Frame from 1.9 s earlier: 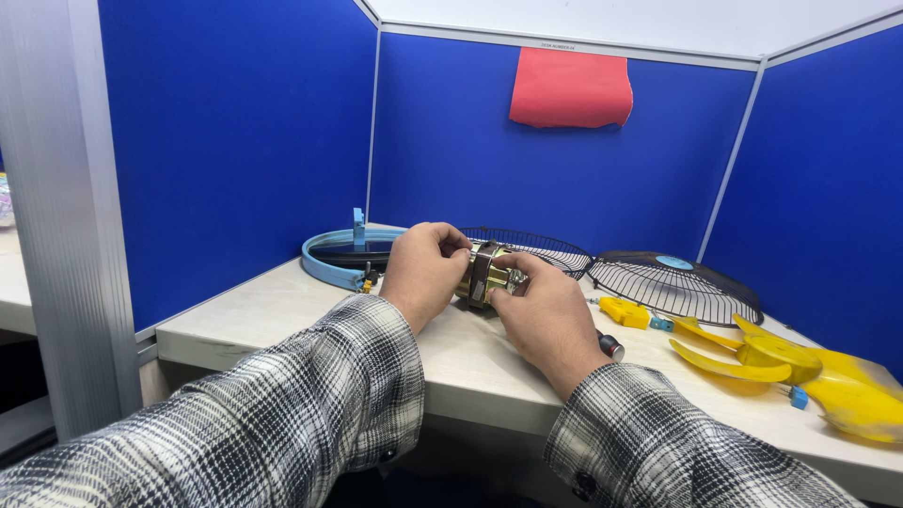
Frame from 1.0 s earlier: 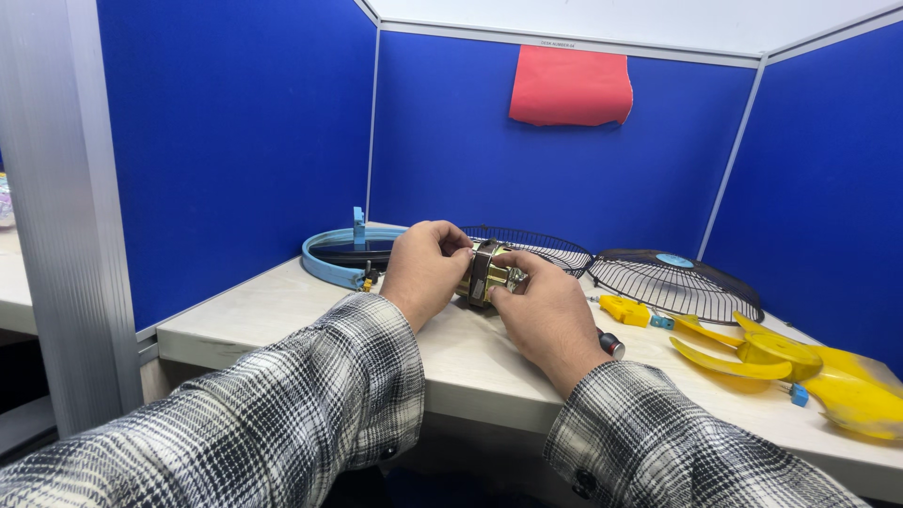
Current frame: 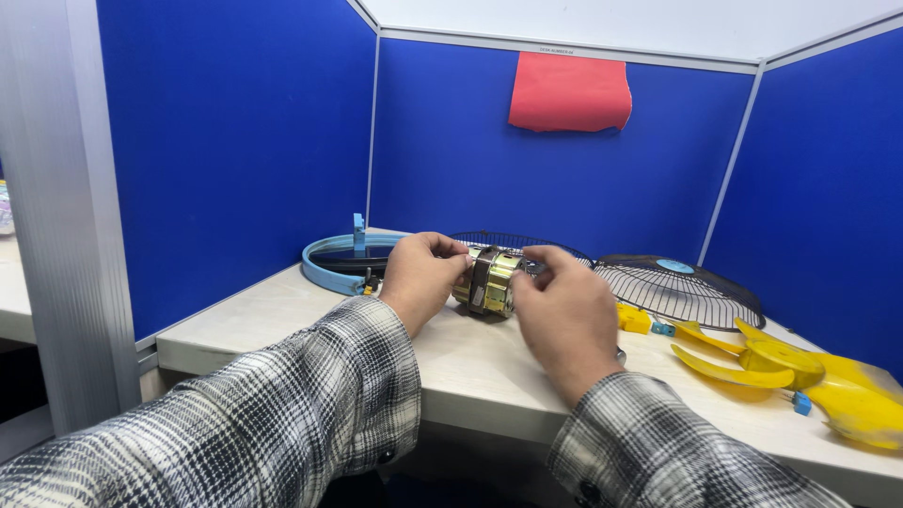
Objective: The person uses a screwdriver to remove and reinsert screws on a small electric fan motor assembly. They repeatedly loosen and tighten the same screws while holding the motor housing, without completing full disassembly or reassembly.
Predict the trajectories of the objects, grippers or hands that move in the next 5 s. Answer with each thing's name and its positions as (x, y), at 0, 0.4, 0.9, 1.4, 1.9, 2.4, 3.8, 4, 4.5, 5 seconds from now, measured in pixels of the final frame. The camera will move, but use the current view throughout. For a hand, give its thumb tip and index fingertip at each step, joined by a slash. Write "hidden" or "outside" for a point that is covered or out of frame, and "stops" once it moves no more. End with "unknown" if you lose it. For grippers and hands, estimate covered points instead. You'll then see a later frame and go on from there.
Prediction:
red and black screwdriver: (621, 356) (556, 324) (564, 294) (585, 354) (529, 334) (578, 285) (573, 299) (574, 292) (568, 290) (563, 289)
right hand: (520, 280)/(532, 260) (562, 336)/(578, 332) (584, 302)/(582, 292) (611, 282)/(620, 295) (551, 351)/(557, 337) (595, 308)/(604, 293) (611, 315)/(602, 289) (623, 308)/(624, 280) (613, 296)/(610, 284) (614, 275)/(610, 280)

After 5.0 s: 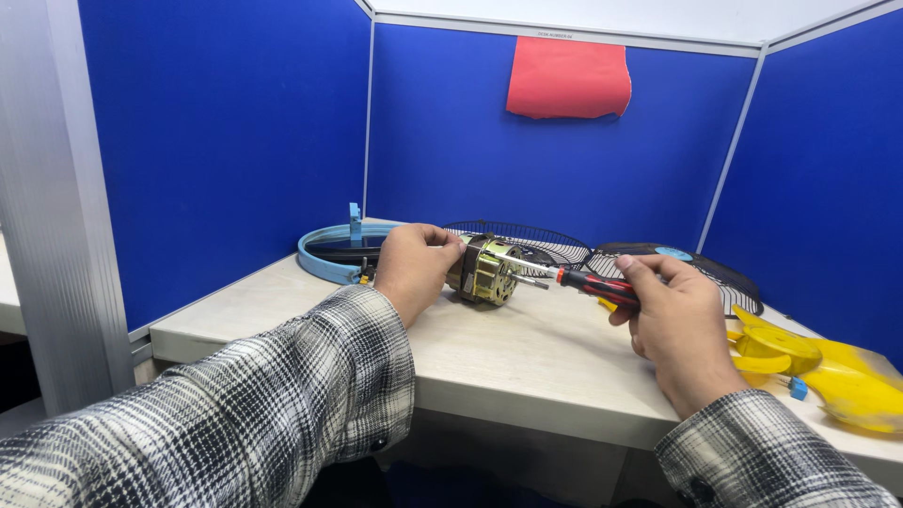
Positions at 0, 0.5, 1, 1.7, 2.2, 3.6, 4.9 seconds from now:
red and black screwdriver: (566, 278) (555, 272) (551, 279) (558, 280) (551, 282) (553, 291) (556, 278)
right hand: (618, 264)/(614, 270) (596, 277)/(606, 266) (583, 300)/(600, 280) (586, 282)/(603, 265) (583, 298)/(602, 275) (573, 301)/(587, 310) (595, 308)/(600, 283)

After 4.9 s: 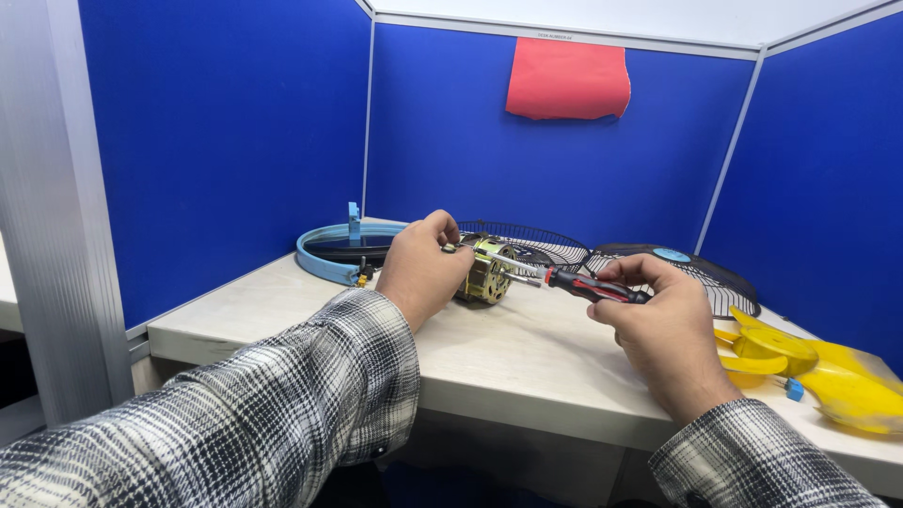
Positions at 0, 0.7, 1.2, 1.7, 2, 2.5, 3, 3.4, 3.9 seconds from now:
right hand: (593, 308)/(598, 283) (589, 308)/(606, 280) (589, 297)/(596, 281) (588, 288)/(603, 262) (598, 273)/(597, 284) (604, 269)/(607, 277) (609, 268)/(636, 252) (612, 263)/(621, 259) (610, 272)/(627, 258)

